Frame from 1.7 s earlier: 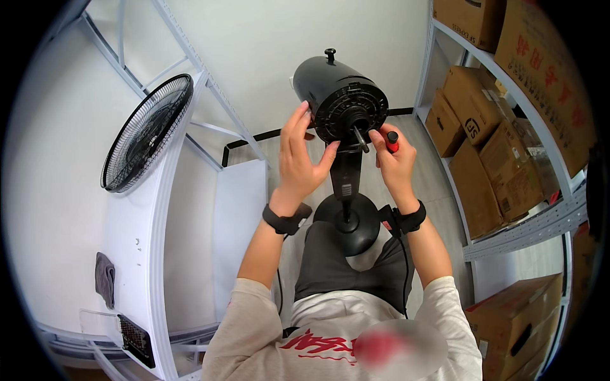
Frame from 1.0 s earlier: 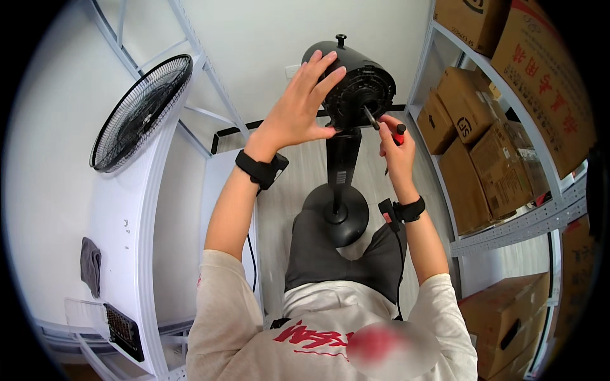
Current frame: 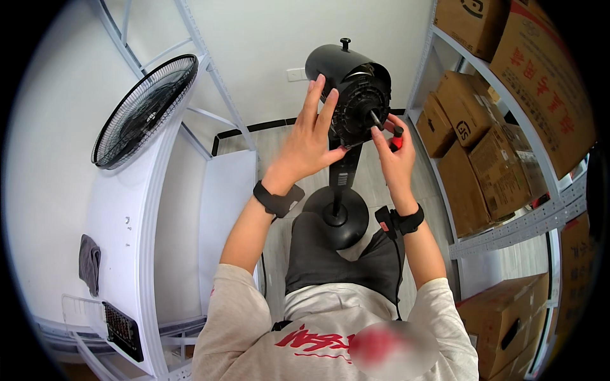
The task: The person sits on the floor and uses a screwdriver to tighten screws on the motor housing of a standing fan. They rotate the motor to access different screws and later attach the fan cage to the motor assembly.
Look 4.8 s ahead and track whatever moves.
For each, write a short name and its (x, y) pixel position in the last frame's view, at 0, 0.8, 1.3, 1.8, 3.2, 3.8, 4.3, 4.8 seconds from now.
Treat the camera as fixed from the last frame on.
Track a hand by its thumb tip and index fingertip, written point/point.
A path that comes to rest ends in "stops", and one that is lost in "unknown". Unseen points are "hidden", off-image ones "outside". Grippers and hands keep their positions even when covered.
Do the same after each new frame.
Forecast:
red and black screwdriver: (396, 142) (279, 200) (149, 175) (151, 176) (140, 180) stops
black standing fan: (343, 76) (335, 80) (335, 80) (335, 80) (339, 79) (316, 101) (332, 101) (345, 106)
round black motor front cover: (362, 110) (361, 108) (361, 108) (361, 108) (363, 109) (368, 117) (374, 117) (384, 117)
left hand: (346, 147)/(334, 85) (253, 200)/(251, 176) (156, 178)/(145, 174) (163, 172)/(142, 178) (347, 149)/(340, 125) (337, 172)/(309, 148) (326, 76)/(321, 41) (338, 85)/(332, 55)
right hand: (373, 131)/(387, 114) (249, 211)/(245, 191) (261, 210)/(249, 197) (320, 210)/(311, 206) (333, 133)/(389, 92) (331, 147)/(378, 92) (337, 150)/(384, 97) (356, 146)/(396, 93)

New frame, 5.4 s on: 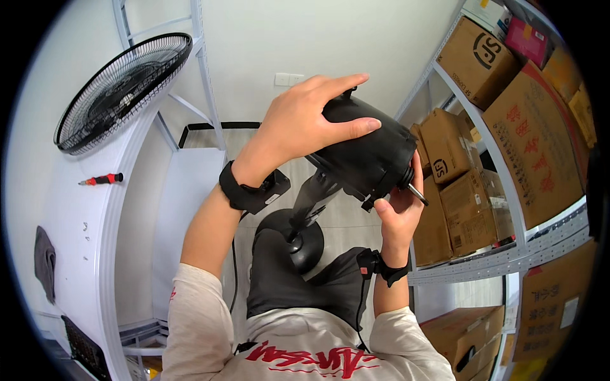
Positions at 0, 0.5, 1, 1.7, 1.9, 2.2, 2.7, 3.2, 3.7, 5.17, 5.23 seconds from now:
black standing fan: (357, 148) (364, 149) (359, 144) (364, 150) (365, 150) (366, 150) (365, 149) (363, 150) (360, 149) (371, 123) (370, 121)
round black motor front cover: (398, 176) (397, 176) (400, 172) (402, 173) (402, 172) (402, 170) (403, 173) (401, 172) (399, 173) (392, 154) (393, 154)
left hand: (367, 128)/(361, 79) (367, 128)/(362, 82) (364, 123)/(360, 81) (364, 125)/(362, 82) (365, 128)/(369, 85) (367, 132)/(370, 106) (363, 128)/(367, 105) (364, 134)/(367, 108) (355, 130)/(362, 106) (362, 143)/(369, 93) (365, 140)/(375, 93)
right hand: (375, 200)/(413, 147) (372, 201)/(412, 151) (368, 197)/(416, 150) (367, 199)/(415, 147) (371, 200)/(413, 143) (367, 200)/(413, 146) (363, 201)/(416, 152) (361, 204)/(411, 148) (356, 206)/(414, 146) (388, 155)/(390, 131) (392, 153)/(393, 130)

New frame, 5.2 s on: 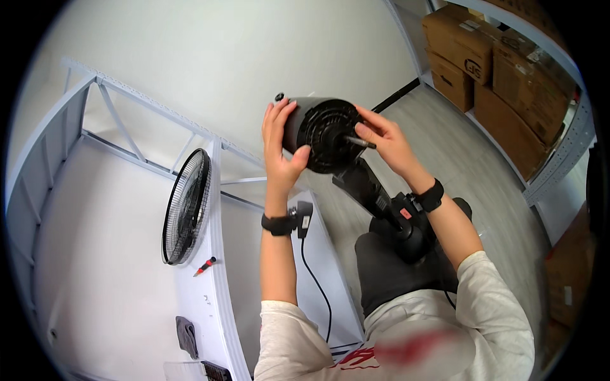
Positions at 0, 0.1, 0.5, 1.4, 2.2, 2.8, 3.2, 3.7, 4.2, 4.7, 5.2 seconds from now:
black standing fan: (310, 124) (311, 122) (330, 103) (314, 105) stops
round black motor front cover: (332, 136) (335, 133) (350, 123) (315, 132) (313, 133) (311, 139) (309, 138) stops
left hand: (311, 146)/(293, 105) (314, 141)/(297, 100) (326, 128)/(320, 83) (283, 133)/(283, 104) (283, 125)/(276, 99) (270, 130)/(277, 101) (268, 130)/(276, 100) (266, 129)/(274, 99) (270, 128)/(275, 98) (266, 127)/(275, 98) (264, 126)/(273, 98)
right hand: (355, 127)/(346, 105) (358, 122)/(350, 101) (372, 120)/(370, 95) (336, 134)/(342, 112) (336, 131)/(341, 110) (339, 152)/(346, 132) (338, 153)/(343, 133) (339, 152)/(342, 132) (340, 152)/(346, 137) (347, 147)/(341, 136) (341, 148)/(344, 132)

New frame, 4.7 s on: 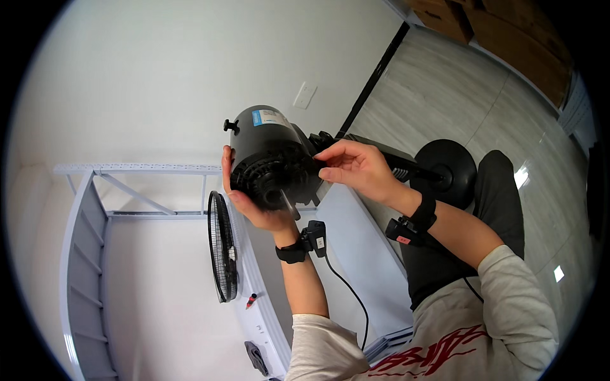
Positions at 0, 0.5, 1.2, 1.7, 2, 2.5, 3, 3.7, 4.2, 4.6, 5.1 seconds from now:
black standing fan: (267, 143) (267, 144) (267, 141) (290, 115) (281, 118) (279, 119) (275, 122) (283, 121) (265, 146) (267, 142) (260, 144)
round black motor front cover: (275, 180) (274, 178) (292, 157) (329, 116) (316, 123) (306, 126) (300, 124) (319, 125) (294, 157) (290, 167) (281, 170)
left hand: (224, 197)/(225, 152) (222, 195)/(225, 152) (306, 196)/(246, 178) (341, 163)/(312, 168) (344, 158)/(303, 170) (334, 172)/(307, 169) (328, 172)/(303, 166) (340, 174)/(313, 164) (257, 172)/(241, 141) (260, 171)/(245, 146) (254, 166)/(242, 141)
right hand: (323, 174)/(315, 160) (319, 175)/(316, 154) (331, 154)/(328, 137) (366, 128)/(361, 107) (351, 126)/(347, 129) (355, 127)/(351, 130) (347, 133)/(344, 127) (350, 143)/(346, 130) (335, 156)/(331, 140) (332, 168)/(325, 141) (310, 163)/(293, 116)

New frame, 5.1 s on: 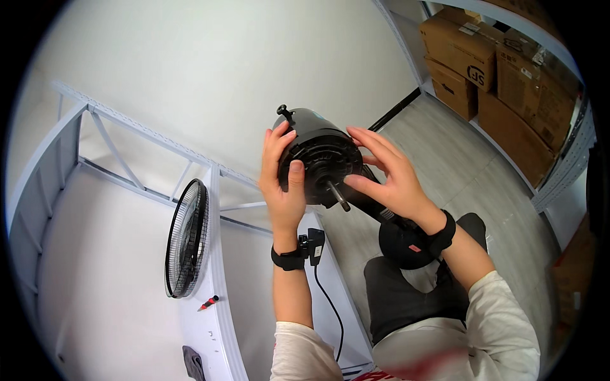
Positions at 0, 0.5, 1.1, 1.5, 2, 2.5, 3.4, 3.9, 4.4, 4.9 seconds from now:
black standing fan: (312, 141) (312, 142) (308, 147) (307, 146) (315, 142) (322, 136) (352, 116) (341, 116) (346, 112) (351, 114)
round black motor front cover: (322, 171) (322, 175) (323, 180) (322, 180) (330, 170) (342, 165) (385, 130) (375, 125) (378, 120) (388, 138)
left hand: (300, 158)/(293, 132) (304, 160)/(296, 135) (308, 167)/(298, 135) (306, 174)/(285, 132) (322, 193)/(272, 146) (346, 204)/(269, 148) (342, 201)/(286, 142) (346, 206)/(283, 155) (365, 195)/(283, 149) (358, 191)/(284, 154)
right hand: (349, 174)/(351, 129) (349, 166)/(342, 134) (346, 165)/(337, 136) (346, 163)/(334, 133) (356, 158)/(347, 127) (357, 161)/(348, 119) (373, 171)/(373, 107) (366, 169)/(361, 120) (365, 181)/(359, 114) (364, 188)/(366, 122)

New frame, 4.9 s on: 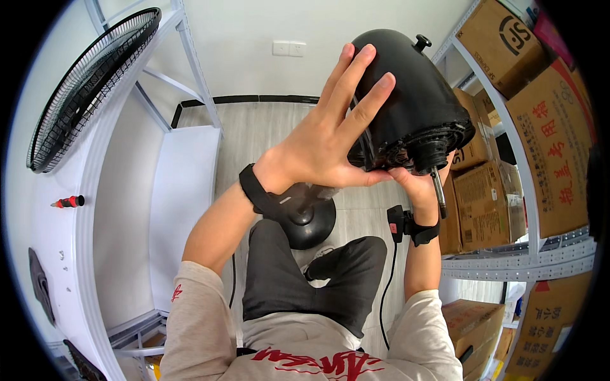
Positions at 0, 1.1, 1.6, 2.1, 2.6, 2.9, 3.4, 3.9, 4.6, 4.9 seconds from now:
black standing fan: (408, 97) (381, 83) (376, 91) (400, 92) (410, 93) (404, 88) (396, 84) (394, 94) stops
round black motor front cover: (423, 149) (383, 128) (377, 144) (414, 144) (432, 147) (428, 146) (417, 143) (421, 146) stops
left hand: (384, 174)/(398, 78) (359, 168)/(325, 45) (340, 171)/(321, 98) (353, 164)/(324, 56) (382, 119)/(357, 43) (376, 89)/(360, 47) (351, 96)/(334, 35) (277, 158)/(289, 125) (203, 162)/(185, 134) (97, 228)/(83, 217)
right hand: (384, 173)/(425, 121) (371, 176)/(432, 104) (370, 169)/(437, 114) (398, 169)/(438, 106) (417, 150)/(434, 98) (431, 118)/(427, 83) (442, 126)/(430, 95) (354, 255)/(357, 259) (294, 209)/(287, 203) (177, 220)/(161, 206)

